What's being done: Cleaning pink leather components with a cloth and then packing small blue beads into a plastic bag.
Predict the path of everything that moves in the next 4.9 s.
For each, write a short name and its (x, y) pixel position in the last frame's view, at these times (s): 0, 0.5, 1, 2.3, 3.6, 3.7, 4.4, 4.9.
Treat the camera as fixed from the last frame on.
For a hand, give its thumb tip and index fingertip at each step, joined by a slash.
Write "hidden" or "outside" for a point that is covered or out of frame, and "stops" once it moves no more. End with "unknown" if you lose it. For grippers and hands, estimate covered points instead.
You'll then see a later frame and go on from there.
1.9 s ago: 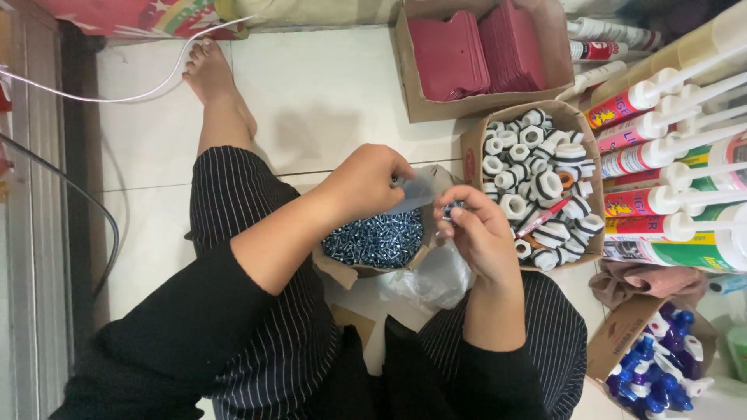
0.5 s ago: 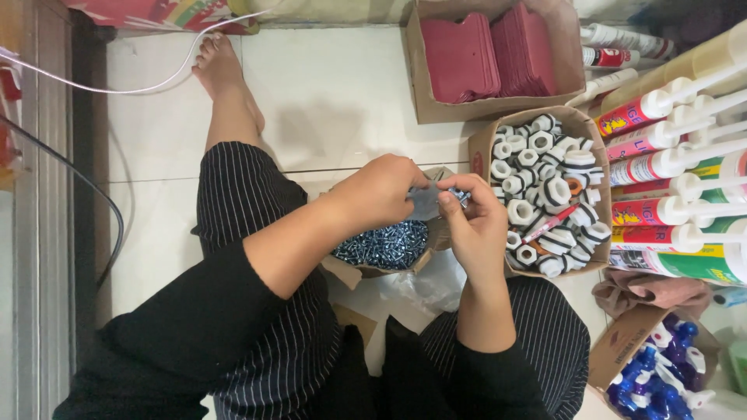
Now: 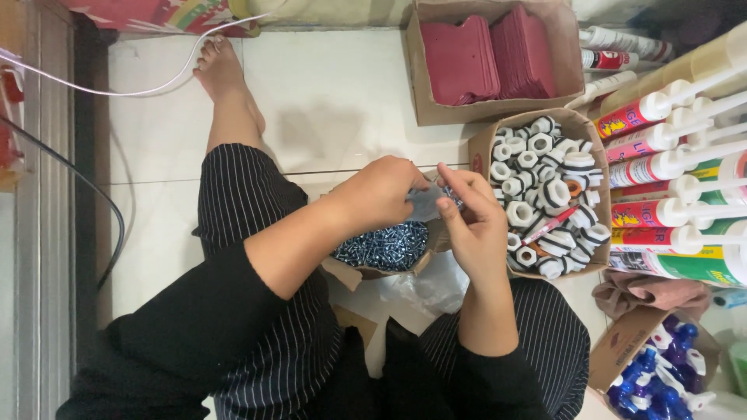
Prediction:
left hand: (407, 205)/(424, 188) (406, 206)/(424, 189) (405, 204)/(424, 188) (401, 201)/(413, 192) (393, 193)/(412, 179) (393, 193)/(412, 179) (397, 198)/(418, 184) (402, 203)/(424, 187)
right hand: (435, 193)/(438, 164) (440, 192)/(441, 159) (455, 185)/(434, 168) (459, 190)/(443, 186) (375, 239)/(368, 231) (375, 237)/(371, 229) (441, 193)/(426, 187) (438, 192)/(428, 179)

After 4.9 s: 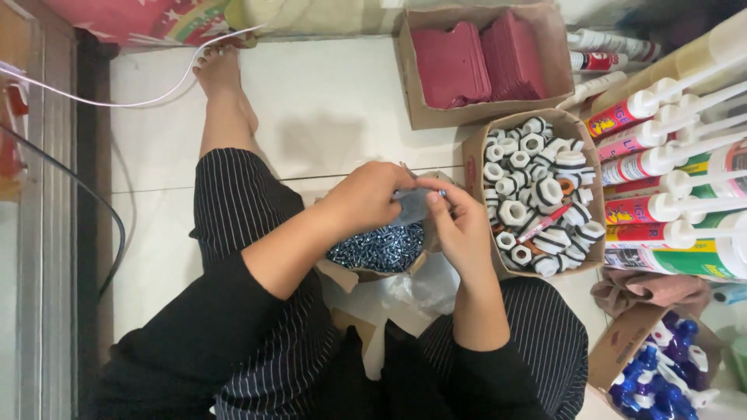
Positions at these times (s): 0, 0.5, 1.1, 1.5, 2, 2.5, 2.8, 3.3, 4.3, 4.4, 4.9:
handful of small blue metal screws: hidden hidden hidden hidden hidden hidden (394, 236) (446, 205) (441, 226) (437, 221) (441, 205)
right hand: (430, 194)/(420, 181) (430, 201)/(419, 196) (448, 198)/(450, 157) (428, 216)/(436, 185) (386, 258)/(394, 232) (393, 249)/(382, 225) (390, 225)/(389, 233) (436, 206)/(426, 204) (442, 210)/(423, 189) (442, 220)/(421, 192) (440, 211)/(426, 191)

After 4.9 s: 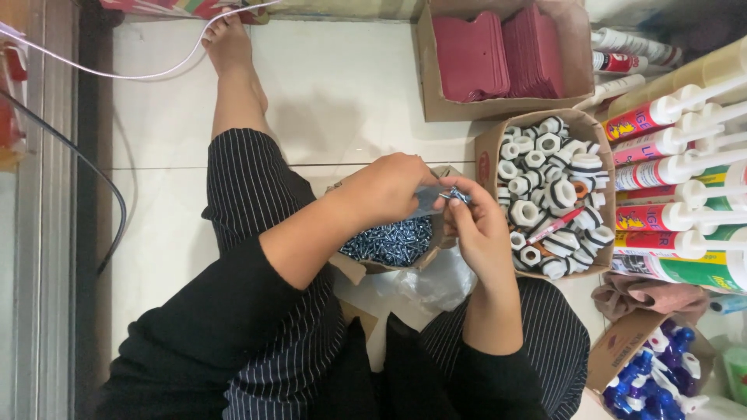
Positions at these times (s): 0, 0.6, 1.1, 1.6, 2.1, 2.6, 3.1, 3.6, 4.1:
left hand: (411, 202)/(430, 189) (411, 200)/(429, 188) (412, 202)/(428, 189) (411, 200)/(426, 187) (412, 199)/(428, 186) (410, 201)/(428, 188) (403, 187)/(424, 175) stops
right hand: (455, 202)/(442, 181) (463, 194)/(444, 180) (454, 195)/(449, 169) (455, 194)/(466, 186) (438, 202)/(450, 179) (438, 197)/(457, 163) (387, 255)/(394, 245) (377, 246)/(385, 213) (381, 226)/(377, 217)

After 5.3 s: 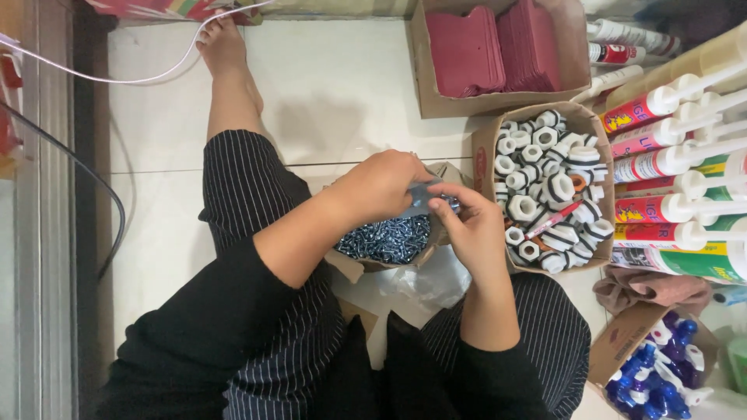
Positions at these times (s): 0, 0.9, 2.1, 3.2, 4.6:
right hand: (428, 203)/(432, 190) (445, 196)/(441, 171) (439, 218)/(422, 195) (384, 240)/(381, 236) (436, 193)/(436, 178)

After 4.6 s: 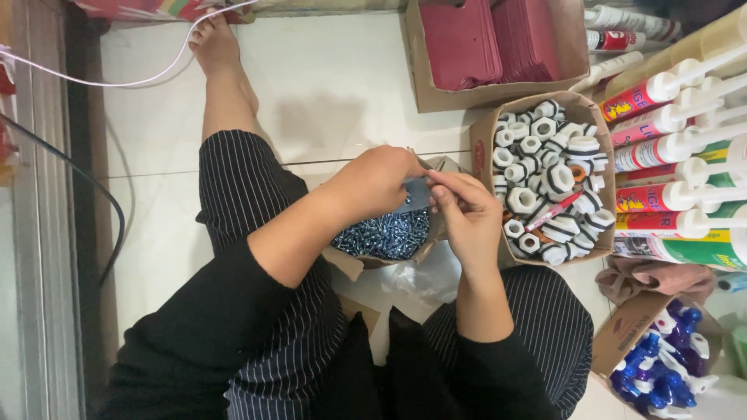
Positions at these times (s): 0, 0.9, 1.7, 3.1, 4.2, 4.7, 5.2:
right hand: (433, 184)/(433, 169) (381, 238)/(370, 221) (374, 231)/(363, 224) (440, 182)/(444, 175) (438, 191)/(438, 171) (439, 183)/(438, 166) (418, 188)/(417, 177)

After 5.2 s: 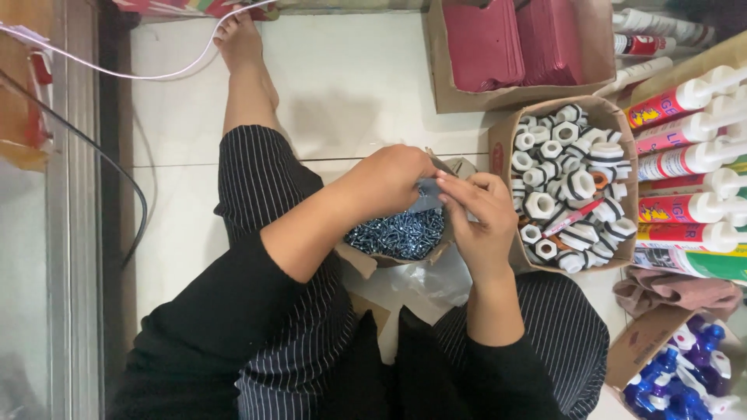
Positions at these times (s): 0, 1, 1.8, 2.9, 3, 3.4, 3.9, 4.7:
handful of small blue metal screws: hidden hidden hidden (459, 194) (460, 193) (459, 214) (470, 188) (484, 184)
left hand: (410, 181)/(434, 177) (408, 174)/(432, 166) (407, 175)/(431, 168) (414, 190)/(442, 183) stops
right hand: (437, 189)/(436, 178) (372, 236)/(354, 225) (381, 212)/(377, 205) (448, 194)/(441, 216) (451, 190)/(445, 217) (461, 201)/(444, 212) (465, 189)/(450, 183) (469, 182)/(476, 176)

